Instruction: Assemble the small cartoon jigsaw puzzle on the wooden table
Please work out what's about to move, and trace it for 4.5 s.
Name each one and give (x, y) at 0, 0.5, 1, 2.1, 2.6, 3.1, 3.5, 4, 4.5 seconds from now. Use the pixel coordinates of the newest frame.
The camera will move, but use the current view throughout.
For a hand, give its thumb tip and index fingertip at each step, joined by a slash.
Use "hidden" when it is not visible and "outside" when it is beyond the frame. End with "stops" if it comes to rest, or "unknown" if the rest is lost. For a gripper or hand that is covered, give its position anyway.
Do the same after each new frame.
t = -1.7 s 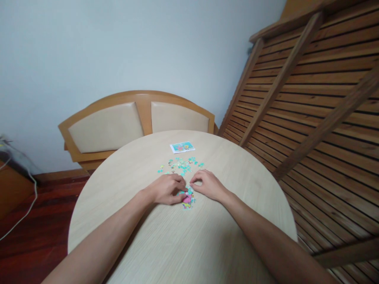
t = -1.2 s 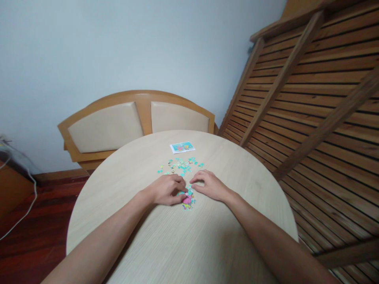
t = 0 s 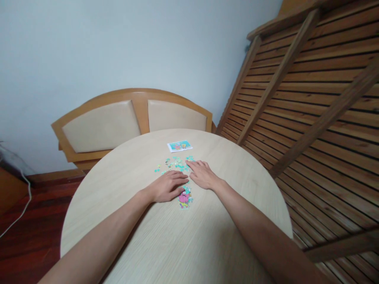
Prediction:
turquoise jigsaw piece: (187, 165) (192, 178) (194, 179) (188, 184) (185, 187) (185, 188) hidden hidden hidden
left hand: (184, 190)/(191, 183) (183, 189)/(188, 184) (179, 183)/(180, 185) (181, 195)/(183, 188) (179, 181)/(181, 180) (181, 181)/(182, 181) (183, 197)/(185, 191) stops
right hand: (192, 173)/(186, 163) (194, 182)/(190, 180) (193, 183)/(193, 180) (188, 184)/(188, 185) (186, 190)/(184, 188) (191, 182)/(181, 181) (194, 182)/(190, 181) (192, 185)/(191, 182) (190, 185)/(189, 183)

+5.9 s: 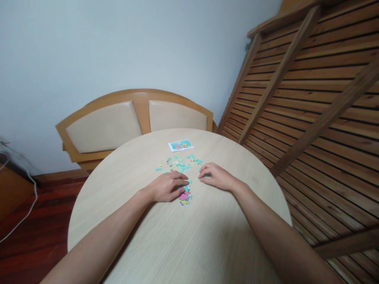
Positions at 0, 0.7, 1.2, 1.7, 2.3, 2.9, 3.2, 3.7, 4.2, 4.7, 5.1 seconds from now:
turquoise and white jigsaw piece: hidden (202, 170) (195, 171) (196, 176) (194, 180) (189, 181) stops
left hand: (184, 190)/(190, 186) (184, 192)/(191, 186) (184, 192)/(191, 186) (184, 191)/(191, 185) (184, 190)/(190, 182) (184, 192)/(190, 183) (184, 192)/(190, 183) (183, 192)/(189, 183) (183, 192)/(189, 184) (183, 192)/(189, 183) (171, 172)/(174, 168)
right hand: (200, 180)/(199, 180) (205, 168)/(203, 167) (196, 176)/(191, 170) (198, 177)/(193, 170) (196, 183)/(195, 180) (191, 181)/(189, 181) (190, 182)/(189, 181) (190, 182)/(189, 182) (190, 184)/(189, 182) (190, 186)/(189, 184) (196, 181)/(193, 179)

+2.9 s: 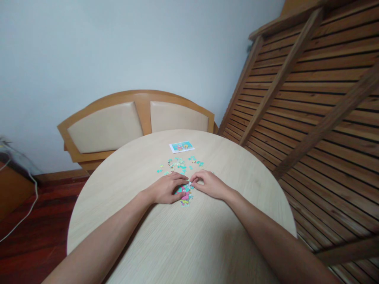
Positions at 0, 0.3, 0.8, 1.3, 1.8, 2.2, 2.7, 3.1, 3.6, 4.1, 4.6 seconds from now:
left hand: (185, 195)/(191, 185) (185, 195)/(191, 186) (185, 195)/(191, 186) (184, 195)/(190, 186) (184, 195)/(191, 186) (172, 174)/(175, 170) (170, 171)/(171, 170) (180, 176)/(181, 169) (181, 175)/(181, 167) (181, 178)/(185, 174) (181, 181)/(186, 178)
right hand: (192, 184)/(191, 184) (192, 184)/(190, 184) (191, 185)/(191, 184) (191, 186)/(191, 185) (191, 189)/(191, 186) (197, 184)/(194, 181) (205, 174)/(204, 172) (201, 176)/(198, 171) (201, 176)/(199, 171) (197, 177)/(191, 173) (194, 179)/(189, 174)

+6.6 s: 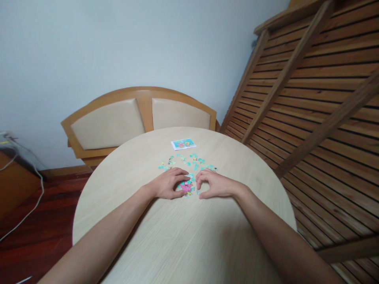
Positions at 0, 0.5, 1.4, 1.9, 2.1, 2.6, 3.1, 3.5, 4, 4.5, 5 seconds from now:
left hand: (186, 194)/(191, 181) (187, 194)/(191, 181) (187, 194)/(192, 181) (187, 195)/(192, 180) (187, 193)/(192, 178) (173, 173)/(176, 172) (175, 174)/(179, 172) (174, 172)/(174, 166) (167, 167)/(165, 163) (170, 169)/(168, 163) (175, 173)/(172, 164)
right hand: (200, 199)/(198, 192) (197, 198)/(195, 191) (194, 198)/(193, 192) (195, 196)/(193, 194) (195, 196)/(193, 194) (200, 180)/(198, 181) (204, 173)/(202, 162) (203, 172)/(206, 157) (215, 172)/(212, 166) (218, 172)/(216, 171) (208, 171)/(205, 166)

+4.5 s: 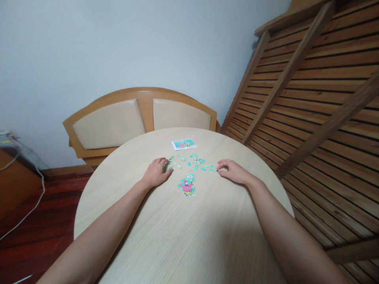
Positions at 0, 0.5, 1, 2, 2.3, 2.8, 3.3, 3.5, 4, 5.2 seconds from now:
turquoise jigsaw piece: (204, 170) (204, 170) (203, 172) (201, 183) (200, 184) (194, 178) (192, 174) (192, 174) (188, 173) (189, 179)
left hand: (172, 169)/(170, 162) (177, 173)/(173, 164) (186, 185)/(189, 173) (188, 190)/(193, 182) (188, 190)/(194, 182) (193, 183)/(196, 179) (195, 176)/(192, 177) (194, 176)/(194, 176) (188, 173)/(188, 175) (189, 178)/(189, 180)
right hand: (220, 173)/(217, 171) (209, 171)/(206, 166) (204, 182)/(208, 181) (203, 187)/(202, 184) (204, 186)/(202, 183) (196, 179)/(194, 178) (193, 176)/(191, 175) (192, 177)/(192, 174) (194, 185)/(192, 177) (193, 186)/(192, 182)

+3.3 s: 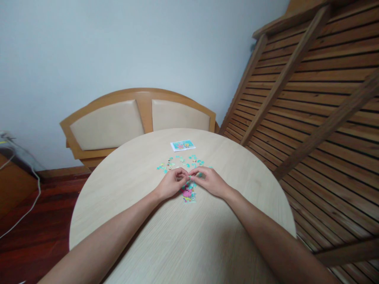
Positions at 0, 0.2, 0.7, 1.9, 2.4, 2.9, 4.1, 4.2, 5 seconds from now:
left hand: (192, 178)/(189, 179) (191, 178)/(192, 178) (185, 175)/(186, 177) (186, 180)/(187, 182) (177, 171)/(177, 169) (173, 173)/(171, 167) (173, 172)/(175, 170) (170, 171)/(172, 170) (166, 170)/(168, 169)
right hand: (190, 178)/(188, 177) (189, 179)/(189, 176) (191, 187)/(189, 179) (190, 188)/(189, 184) (190, 189)/(188, 184) (201, 177)/(198, 178) (217, 176)/(215, 168) (221, 173)/(219, 169) (219, 175)/(219, 173)

